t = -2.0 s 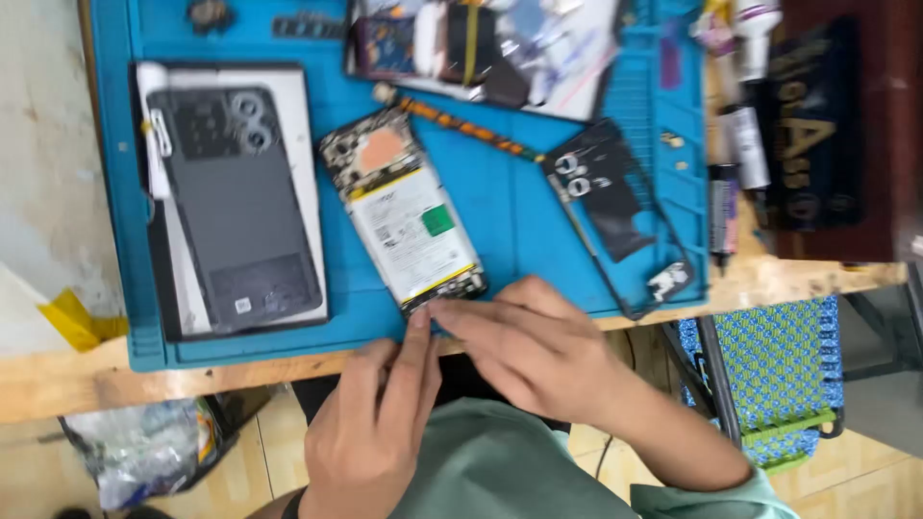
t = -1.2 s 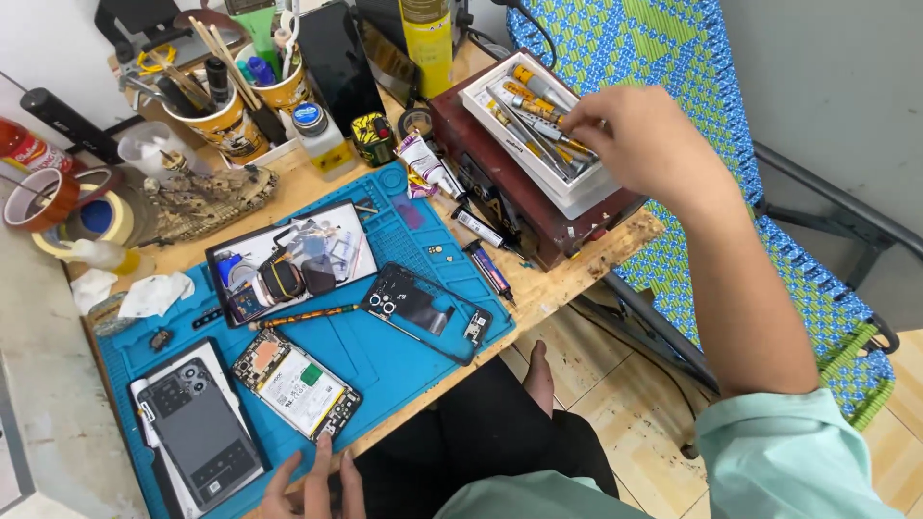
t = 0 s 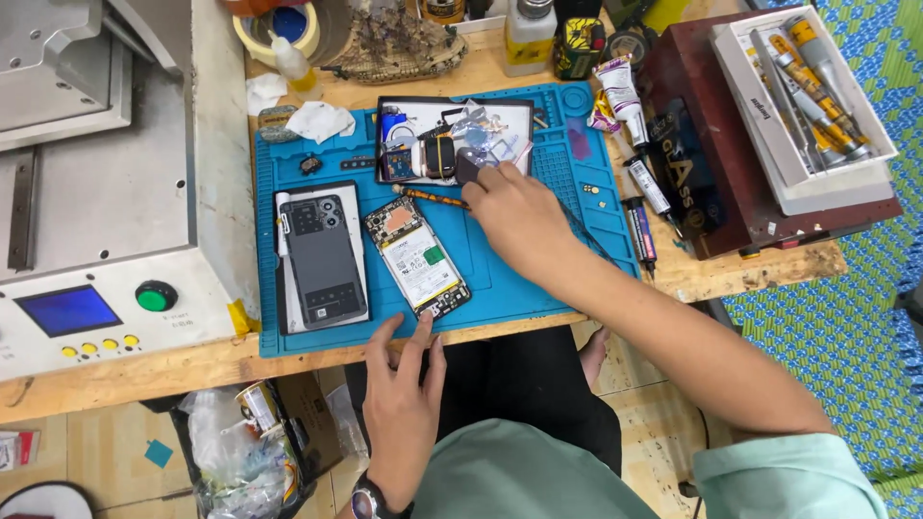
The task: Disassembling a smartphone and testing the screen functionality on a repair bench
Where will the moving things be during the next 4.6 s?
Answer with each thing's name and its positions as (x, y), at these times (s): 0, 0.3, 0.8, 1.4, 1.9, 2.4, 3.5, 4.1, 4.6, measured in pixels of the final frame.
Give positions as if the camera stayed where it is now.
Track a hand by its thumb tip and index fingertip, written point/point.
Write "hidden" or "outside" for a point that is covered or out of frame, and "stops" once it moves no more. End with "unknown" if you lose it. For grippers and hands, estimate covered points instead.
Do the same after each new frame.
slim orange and black patterned tool: (444, 199) (515, 136) (552, 131) (551, 147) stops
yellow precision screwdriver with silver cap: hidden hidden hidden hidden hidden hidden (311, 185) (505, 294) (532, 305)
left hand: (439, 348)/(429, 316) (439, 352)/(429, 318) (430, 344)/(428, 321) (411, 336)/(408, 311) (432, 342)/(424, 313) (421, 347)/(408, 318) (425, 419)/(414, 374) (437, 347)/(402, 319) (447, 352)/(430, 340)
right hand: (479, 214)/(478, 200) (534, 179)/(535, 165) (578, 165)/(570, 164) (829, 86)/(816, 79) unknown

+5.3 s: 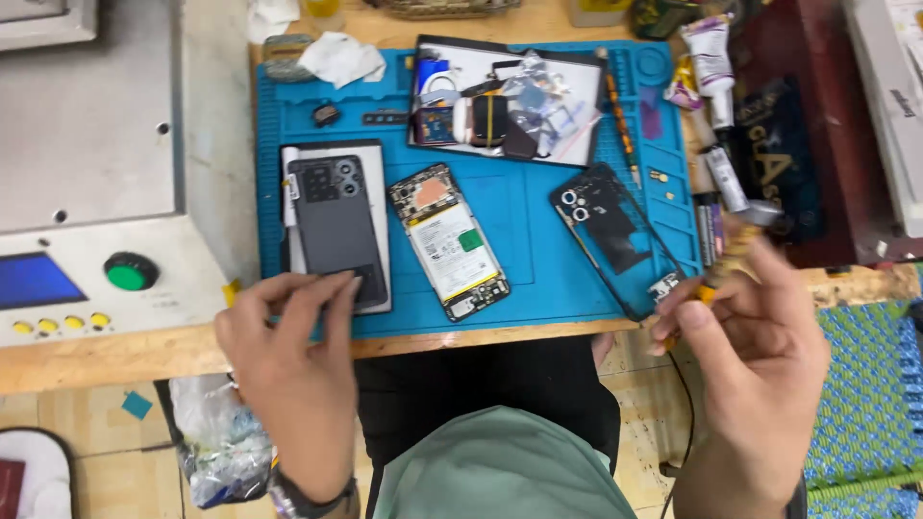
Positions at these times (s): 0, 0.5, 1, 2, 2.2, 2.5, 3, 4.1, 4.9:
opened smartphone with exposed battery: (448, 242) (448, 242) (448, 242) (480, 260) (485, 294) (476, 280) (479, 289) (462, 300) (466, 290)
black phone midframe with camera rings: (617, 241) (617, 241) (617, 241) (617, 241) (617, 241) (617, 241) (617, 241) (617, 241) (619, 261)
yellow precision screwdriver with silver cap: (717, 274) outside hidden hidden hidden hidden hidden hidden hidden
left hand: (350, 283)/(347, 275) (329, 275)/(325, 260) (443, 335)/(435, 308) (426, 353)/(425, 299) (482, 334)/(475, 286) (495, 332)/(480, 289) (525, 360)/(481, 294) (506, 366)/(457, 288) (494, 365)/(449, 281)
right hand: (686, 309)/(750, 239) outside unknown

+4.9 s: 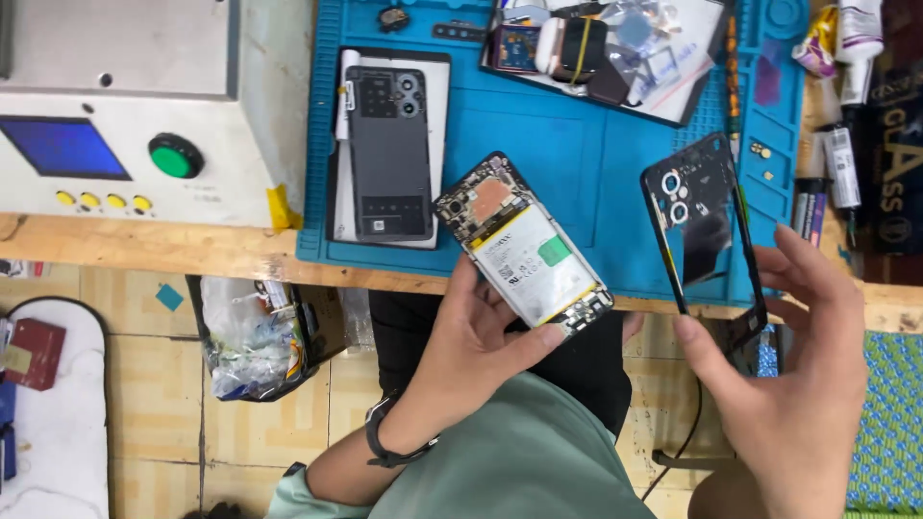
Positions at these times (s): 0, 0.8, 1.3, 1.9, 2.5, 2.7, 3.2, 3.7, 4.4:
opened smartphone with exposed battery: (522, 245) (530, 269) (527, 270) (557, 281) (538, 405) (530, 425) (526, 437) (528, 435) (543, 437)
black phone midframe with camera rings: (704, 242) (533, 269) (531, 270) (564, 280) (540, 407) (531, 428) (527, 439) (525, 439) (540, 439)
left hand: (549, 330)/(510, 233) (501, 299)/(525, 258) (494, 297)/(524, 253) (550, 335)/(560, 282) (514, 424)/(515, 424) (506, 449)/(516, 442) (495, 404)/(507, 396) (481, 401)/(492, 397) (536, 403)/(544, 382)
right hand: (685, 321)/(784, 234) (527, 339)/(599, 239) (526, 344)/(588, 241) (619, 313)/(623, 250) (575, 352)/(559, 336) (564, 382)/(550, 371) (556, 414)/(546, 392) (545, 423)/(545, 418) (573, 416)/(572, 408)

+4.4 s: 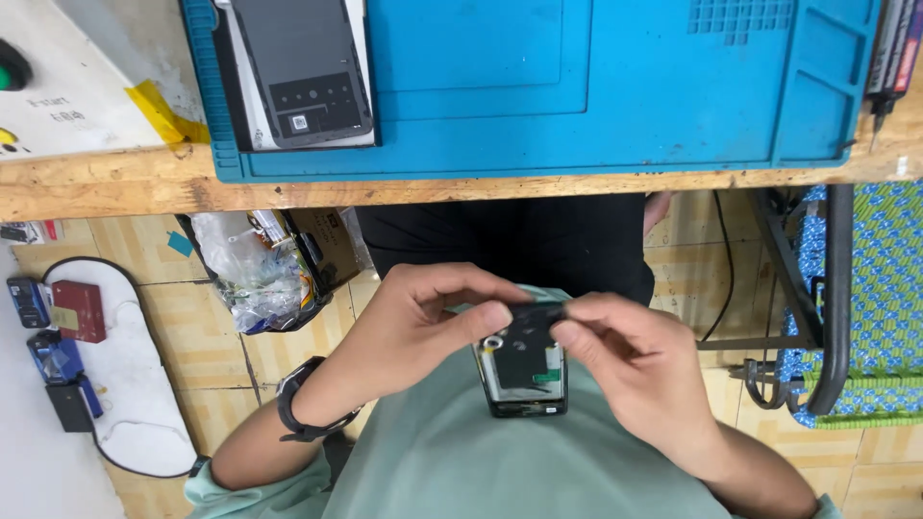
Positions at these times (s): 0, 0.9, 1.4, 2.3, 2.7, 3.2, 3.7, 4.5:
opened smartphone with exposed battery: (522, 360) (573, 154) (617, 155) (560, 86) (635, 103) (632, 91) (621, 75) outside
black phone midframe with camera rings: (522, 360) (573, 157) (616, 161) (560, 89) (641, 117) (629, 108) (618, 104) outside
left hand: (507, 325)/(522, 298) (542, 179)/(547, 58) (528, 177)/(526, 154) (628, 133)/(650, 69) (641, 121)/(653, 105) (601, 124)/(624, 53) (597, 114)/(610, 64) (629, 143)/outside
right hand: (564, 329)/(564, 320) (640, 55)/(643, 5) (692, 70)/(681, 51) (785, 126)/outside (733, 132)/(716, 99) (710, 127)/(703, 106) (663, 115)/(653, 94) (806, 30)/(761, 16)

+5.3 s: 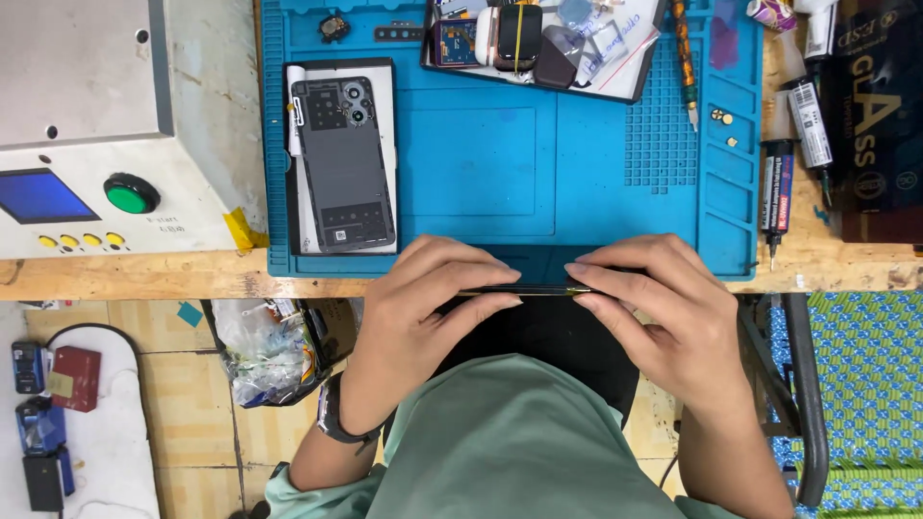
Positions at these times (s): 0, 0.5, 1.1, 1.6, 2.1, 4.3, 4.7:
opened smartphone with exposed battery: (537, 274) (542, 268) (529, 261) (581, 257) (571, 252) hidden hidden
black phone midframe with camera rings: (537, 291) (542, 284) (529, 285) (580, 280) (571, 255) hidden hidden
left hand: (515, 300)/(516, 278) (515, 303)/(511, 257) (482, 288)/(489, 275) (550, 283)/(557, 267) (539, 260)/(550, 239) unknown
right hand: (576, 298)/(571, 274) (582, 289)/(578, 269) (577, 288)/(573, 270) (628, 287)/(619, 269) (680, 275)/(659, 210) (489, 310)/(535, 272) unknown

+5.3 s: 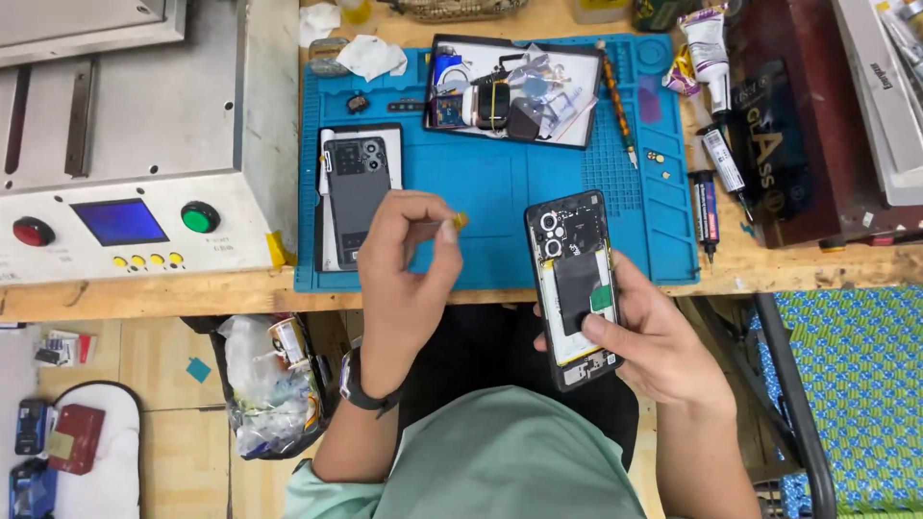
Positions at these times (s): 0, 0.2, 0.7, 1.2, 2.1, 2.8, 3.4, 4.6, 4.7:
opened smartphone with exposed battery: (575, 290) (559, 281) (555, 263) (555, 258) (650, 276) (589, 303) (577, 306) (608, 224) (588, 214)
black phone midframe with camera rings: (575, 290) (559, 281) (555, 263) (555, 258) hidden (568, 311) (554, 310) hidden hidden
small piece of yellow tape: (459, 221) (494, 293) (494, 322) (482, 317) (386, 330) (508, 307) (525, 302) (423, 336) (361, 336)
left hand: (456, 232)/(460, 231) (488, 291)/(492, 291) (491, 322)/(497, 328) (479, 313)/(482, 321) (384, 328)/(380, 318) (506, 303)/(509, 286) (517, 293)/(518, 291) (421, 329)/(413, 327) (367, 335)/(346, 347)
right hand: (588, 325)/(573, 246) (576, 304)/(563, 234) (532, 290)/(563, 213) (525, 287)/(584, 207) (723, 273)/(573, 230) (630, 277)/(519, 279) (609, 276)/(534, 246) (666, 221)/(562, 213) (640, 221)/(539, 212)

